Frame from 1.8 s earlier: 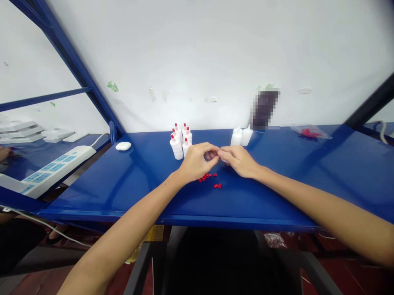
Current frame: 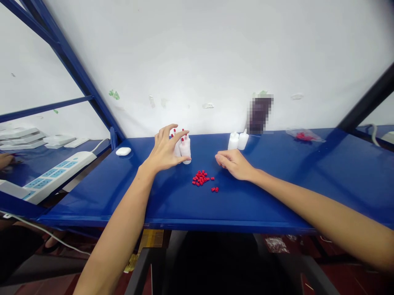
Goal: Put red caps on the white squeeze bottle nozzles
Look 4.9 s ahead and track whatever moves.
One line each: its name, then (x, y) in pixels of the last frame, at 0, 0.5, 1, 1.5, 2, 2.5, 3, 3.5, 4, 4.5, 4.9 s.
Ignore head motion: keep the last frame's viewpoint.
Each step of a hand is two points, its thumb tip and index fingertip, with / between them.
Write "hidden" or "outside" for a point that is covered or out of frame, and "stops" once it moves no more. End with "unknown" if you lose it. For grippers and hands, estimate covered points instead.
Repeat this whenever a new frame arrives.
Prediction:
white nozzle with red cap: hidden hidden (225, 160) (222, 161) (216, 160) (211, 159) (179, 168) stops
white nozzle with red cap: hidden hidden hidden hidden hidden hidden (219, 165) (221, 162) (222, 159) (213, 166) (206, 172)
left hand: (191, 158)/(188, 133) (190, 153)/(189, 134) (215, 180)/(211, 177) (214, 161)/(217, 161) (217, 166)/(220, 167) (207, 160)/(206, 160) (179, 165)/(176, 162) (194, 167)/(197, 165) (215, 153)/(217, 152) (218, 165)/(221, 166) (220, 167)/(223, 168)
right hand: (215, 155)/(224, 167) (215, 157)/(224, 167) (217, 151)/(219, 161) (218, 151)/(222, 164) (212, 164)/(213, 170) (216, 159)/(218, 169) (210, 163)/(217, 170) (210, 170)/(205, 172) (217, 152)/(216, 160) (214, 161)/(215, 165) (217, 166)/(212, 163)

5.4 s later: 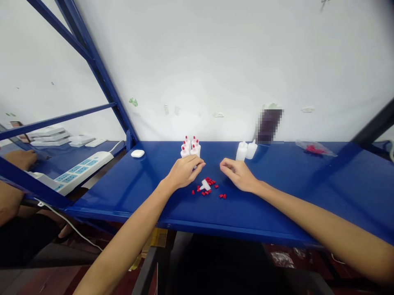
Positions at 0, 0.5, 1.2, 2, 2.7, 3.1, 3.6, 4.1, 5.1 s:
pile of small red caps: (208, 186) (208, 186) (208, 186) (208, 186) (214, 185) (215, 182) stops
white nozzle with red cap: (205, 185) (195, 200) (185, 167) (189, 170) stops
white nozzle with red cap: hidden hidden hidden hidden hidden hidden (238, 169) (234, 170) (226, 173)
left hand: (204, 164)/(204, 166) (200, 206)/(203, 188) (183, 167)/(186, 163) (186, 170)/(186, 169) (199, 187)/(193, 184) (212, 175)/(209, 177) (203, 181)/(204, 182) (204, 182)/(202, 185) (206, 177)/(205, 176)
right hand: (221, 167)/(224, 172) (221, 173)/(222, 178) (222, 173)/(224, 179) (221, 174)/(223, 179) (211, 205)/(209, 182) (215, 185)/(216, 175) (233, 168)/(227, 170) (222, 166)/(221, 173) (222, 174)/(225, 179)

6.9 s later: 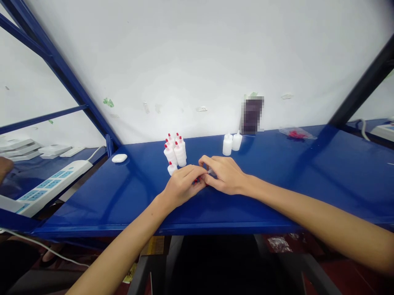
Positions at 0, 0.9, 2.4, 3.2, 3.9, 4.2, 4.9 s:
stack of white nozzles: (227, 145) (226, 148) (227, 145) (223, 156) (220, 160) (220, 163) (221, 165)
white nozzle with red cap: (209, 172) (167, 156) (168, 164) stops
left hand: (206, 177)/(206, 176) (165, 156)/(163, 158) (193, 174)/(192, 178) (193, 172)/(204, 169) (208, 157)/(205, 155) (217, 152)/(213, 149) (213, 150)/(213, 150)
right hand: (203, 175)/(202, 171) (225, 148)/(221, 144) (228, 134)/(230, 131) (218, 146)/(213, 147) (213, 152)/(210, 154) (212, 156)/(209, 155) (215, 147)/(216, 168)

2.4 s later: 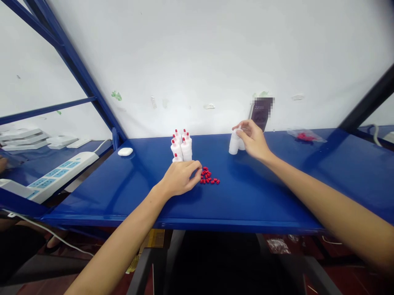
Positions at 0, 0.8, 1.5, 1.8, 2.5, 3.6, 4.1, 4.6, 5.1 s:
stack of white nozzles: (234, 143) (230, 154) (227, 157) (227, 161) (228, 162) (227, 162) (227, 161) (228, 164) (230, 166)
left hand: (199, 171)/(198, 174) (198, 169)/(209, 166) (215, 154)/(212, 152) (225, 149)/(221, 146) (222, 147)/(221, 147) (218, 186)/(218, 179) (223, 175)/(224, 172) (224, 155)/(223, 152) (227, 159)/(229, 159)
right hand: (236, 132)/(238, 129) (225, 144)/(219, 145) (221, 149)/(217, 152) (219, 153)/(217, 152) (224, 144)/(223, 165) (221, 150)/(217, 160) (220, 149)/(215, 156) (221, 148)/(223, 166) (220, 155)/(222, 168)

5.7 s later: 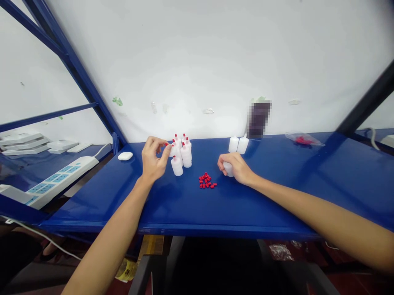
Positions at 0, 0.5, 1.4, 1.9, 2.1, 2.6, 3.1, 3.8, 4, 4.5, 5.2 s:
stack of white nozzles: (228, 168) (228, 169) (222, 166) (225, 169) (224, 170) (223, 168) hidden hidden hidden (220, 170) (222, 173)
white nozzle with red cap: hidden hidden hidden hidden hidden (206, 169) (194, 170) (191, 172) stops
left hand: (168, 146)/(167, 147) (174, 152)/(175, 151) (203, 173)/(209, 171) (221, 163)/(218, 160) (222, 164)/(219, 162) (202, 167)/(202, 165) (193, 177)/(195, 174) (199, 180)/(204, 178) (199, 179)/(202, 177) (204, 177)/(206, 176) (215, 167)/(219, 166)
right hand: (219, 156)/(222, 171) (219, 156)/(222, 168) (216, 156)/(216, 167) (217, 155)/(221, 171) (216, 159)/(223, 172) (216, 158)/(214, 163) (215, 161)/(217, 171) (215, 162)/(218, 173) (214, 162)/(218, 173) (213, 162)/(213, 173) (216, 162)/(221, 177)

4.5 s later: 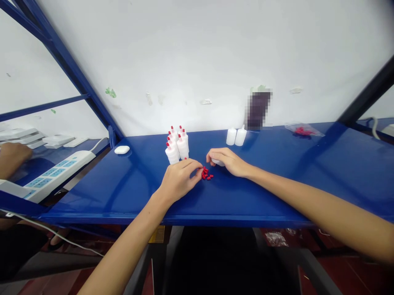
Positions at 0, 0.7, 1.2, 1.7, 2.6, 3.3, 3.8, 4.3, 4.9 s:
stack of white nozzles: (217, 161) (219, 165) hidden hidden hidden (224, 160) (223, 162) (225, 163) (238, 143)
white nozzle with red cap: hidden hidden hidden hidden hidden hidden (220, 155) (221, 159) (203, 152)
left hand: (200, 168)/(203, 168) (212, 159)/(216, 157) (213, 160)/(219, 155) (215, 161)/(220, 155) (184, 159)/(185, 153) (201, 162)/(203, 160) (221, 153)/(219, 151) (220, 156)/(221, 154) (223, 159)/(222, 154)
right hand: (210, 153)/(210, 165) (212, 154)/(218, 169) (213, 156)/(219, 168) (213, 157)/(216, 163) (211, 157)/(208, 157) (214, 148)/(210, 157) (215, 144)/(217, 157) (215, 151)/(211, 152) (216, 153)/(213, 149)

